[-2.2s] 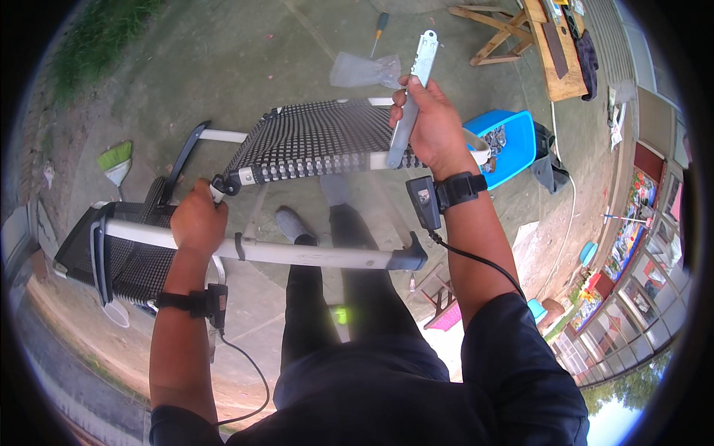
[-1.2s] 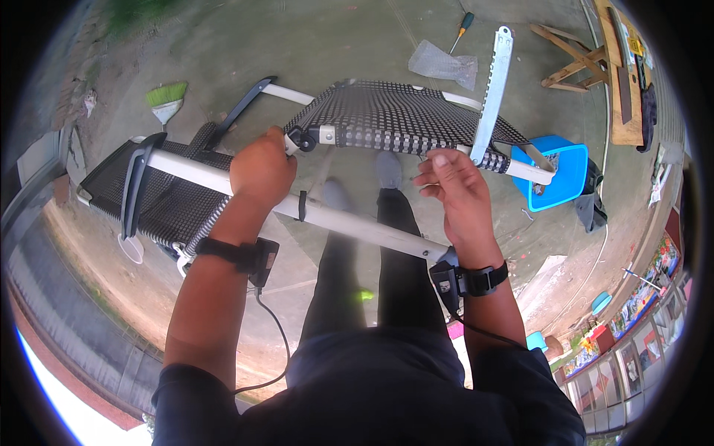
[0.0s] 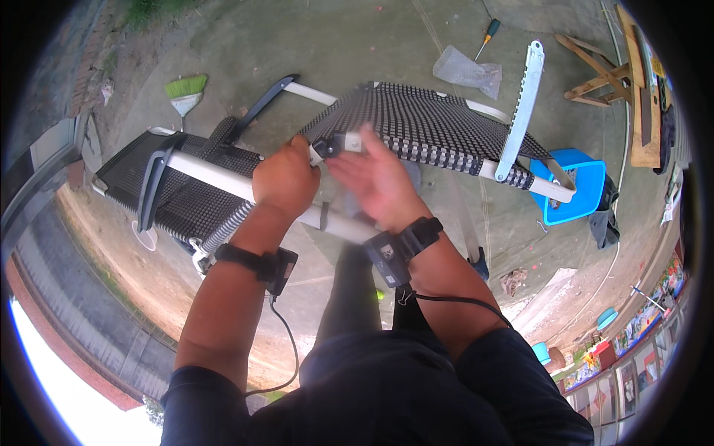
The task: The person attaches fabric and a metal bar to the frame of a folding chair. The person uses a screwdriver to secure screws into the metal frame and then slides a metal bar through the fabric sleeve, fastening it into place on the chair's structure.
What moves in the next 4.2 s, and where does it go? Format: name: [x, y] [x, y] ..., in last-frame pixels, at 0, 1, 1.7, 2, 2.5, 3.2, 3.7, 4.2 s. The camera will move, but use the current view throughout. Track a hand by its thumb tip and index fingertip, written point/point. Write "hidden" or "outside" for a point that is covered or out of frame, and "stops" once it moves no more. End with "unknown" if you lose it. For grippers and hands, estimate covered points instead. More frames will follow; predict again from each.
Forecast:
black mesh folding chair: [312, 156] [376, 172] [359, 198] [351, 216] [384, 177] [406, 151] [395, 165] [378, 169]
notched flat metal bar: [521, 111] [519, 135] [467, 150] [449, 153] [434, 141] [419, 160] [423, 191] [430, 193]
left hand: [311, 168]/[299, 152] [341, 174]/[331, 161] [327, 194]/[316, 180] [320, 201]/[314, 176] [344, 172]/[338, 149] [365, 152]/[364, 136] [364, 155]/[353, 144] [356, 161]/[339, 151]
right hand: [368, 122]/[343, 142] [524, 130]/[523, 114] [459, 185]/[462, 141] [429, 220]/[457, 161] [441, 185]/[445, 145] [449, 164]/[446, 157] [448, 191]/[437, 182] [431, 207]/[419, 183]

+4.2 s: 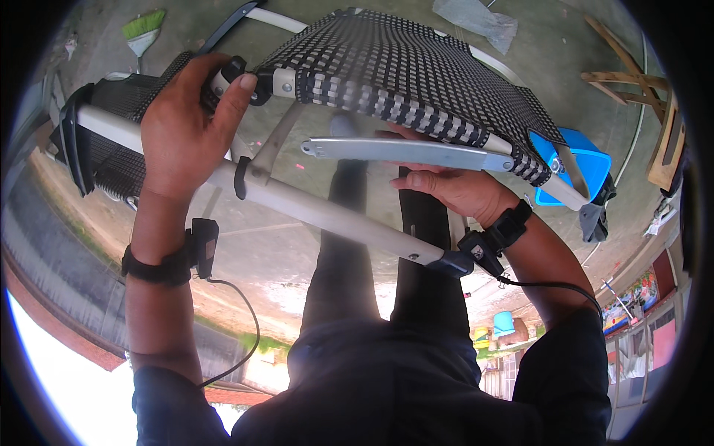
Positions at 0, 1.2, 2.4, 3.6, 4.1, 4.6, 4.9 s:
black mesh folding chair: [301, 95] [365, 115] [374, 50] [330, 37] [199, 74] [132, 180] [139, 192]
notched flat metal bar: [411, 152] [453, 184] [470, 166] [473, 169] [475, 171] [440, 211] [440, 211]
left hand: [248, 78]/[224, 62] [291, 130]/[274, 113] [292, 46]/[272, 32] [265, 43]/[245, 38] [181, 89]/[169, 65] [144, 136]/[133, 108] [151, 146]/[137, 116]
right hand: [407, 179]/[392, 131] [428, 218]/[416, 217] [454, 163]/[440, 173] [439, 200]/[423, 195] [429, 295]/[437, 245] [169, 106]/[159, 76] [176, 129]/[170, 96]

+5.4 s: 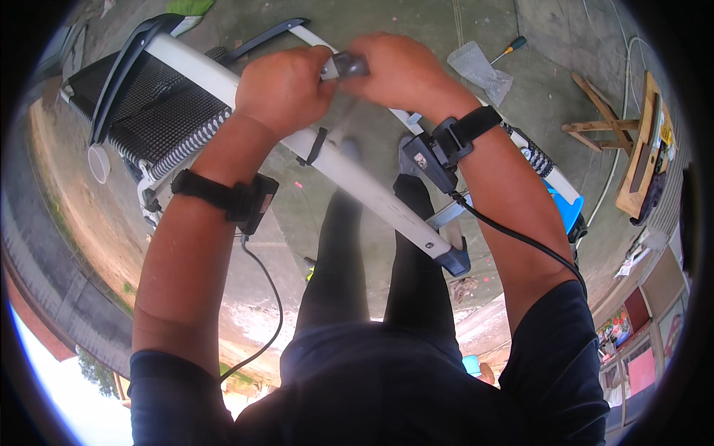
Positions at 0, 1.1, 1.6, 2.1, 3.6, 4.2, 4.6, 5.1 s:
black mesh folding chair: [279, 123] [306, 138] [319, 141] [321, 137] [316, 133] [327, 129] [329, 123] [332, 116]
left hand: [327, 83]/[324, 59] [344, 95]/[339, 69] [352, 92]/[348, 66] [355, 88]/[351, 62] [348, 84]/[346, 57] [358, 80]/[355, 53] [361, 74]/[355, 49] [361, 68]/[345, 51]
right hand: [348, 84]/[359, 62] [365, 97]/[377, 73] [378, 96]/[383, 71] [383, 92]/[388, 70] [373, 85]/[385, 69] [391, 80]/[398, 65] [391, 76]/[399, 59] [398, 69]/[402, 54]

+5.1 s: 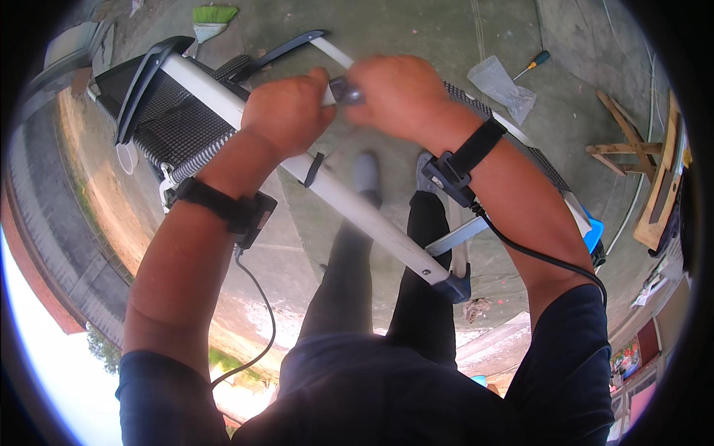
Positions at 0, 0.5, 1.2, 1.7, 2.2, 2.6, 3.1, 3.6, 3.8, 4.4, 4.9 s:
black mesh folding chair: [296, 158] [289, 158] [196, 105] [189, 113] [190, 114] [173, 115] [178, 135] [203, 143] [218, 141] [229, 140] [262, 162]
left hand: [327, 108]/[311, 91] [318, 108]/[305, 90] [278, 94]/[265, 80] [267, 98]/[257, 86] [263, 98]/[254, 85] [234, 106]/[226, 92] [200, 150]/[203, 130] [265, 126]/[282, 119] [285, 121]/[298, 120] [291, 116]/[298, 119] [333, 144]/[333, 139]
right hand: [360, 108]/[367, 91] [353, 107]/[355, 88] [304, 92]/[312, 76] [281, 90]/[297, 82] [285, 77]/[298, 78] [241, 69]/[269, 80] [214, 92]/[244, 101] [241, 110]/[279, 108] [260, 108]/[297, 107] [272, 113]/[298, 103] [313, 146]/[332, 137]

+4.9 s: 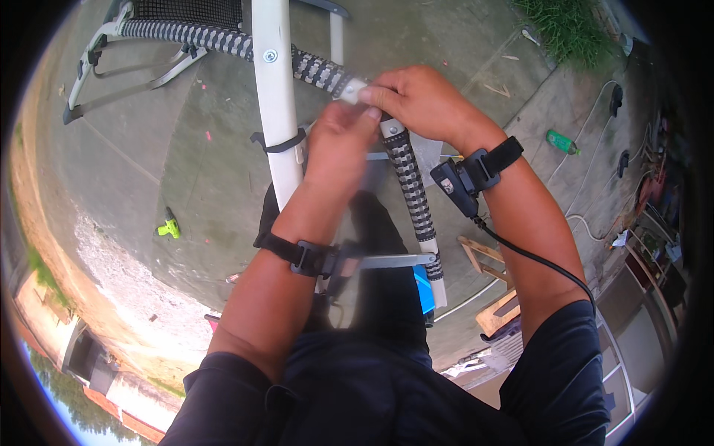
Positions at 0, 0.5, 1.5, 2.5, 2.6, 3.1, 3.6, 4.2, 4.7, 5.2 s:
black mesh folding chair: [284, 61] [311, 105] [309, 104] [309, 81] [309, 81] [320, 76] [318, 76] [318, 73] [332, 70] [349, 69]
left hand: [375, 108]/[369, 103] [393, 149]/[387, 144] [389, 151]/[384, 147] [382, 125]/[378, 124] [383, 124]/[380, 124] [402, 120]/[395, 121] [388, 124]/[388, 120] [375, 118]/[379, 118] [402, 133]/[394, 123] [422, 139]/[420, 108]
right hand: [365, 95]/[377, 102] [382, 138]/[392, 143] [377, 132]/[389, 142] [372, 108]/[385, 120] [372, 109]/[387, 121] [383, 109]/[398, 120] [397, 120]/[395, 118] [396, 121]/[393, 109] [410, 126]/[407, 112] [439, 146]/[434, 129]

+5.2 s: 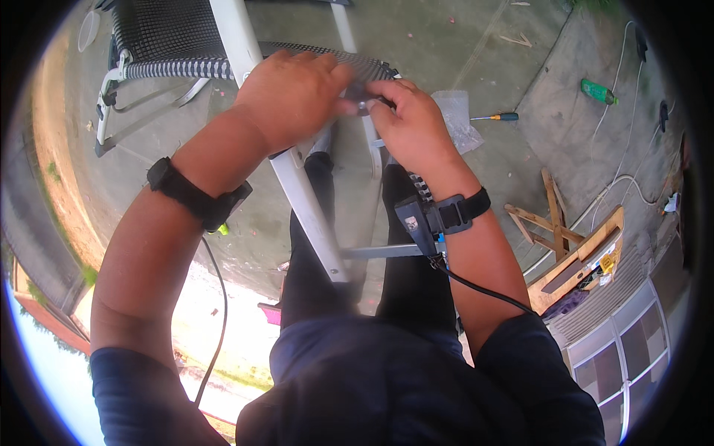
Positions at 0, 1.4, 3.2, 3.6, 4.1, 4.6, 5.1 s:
black mesh folding chair: [243, 69] [234, 80] [262, 51] [266, 46] [279, 46] [280, 41] [296, 51]
left hand: [346, 105]/[339, 73] [308, 100]/[319, 86] [340, 75]/[348, 66] unknown
right hand: [372, 106]/[369, 90] [358, 133]/[369, 112] [417, 151]/[438, 118] [423, 151]/[441, 123] [436, 173]/[451, 142] [448, 178]/[468, 168] [451, 190]/[470, 179]

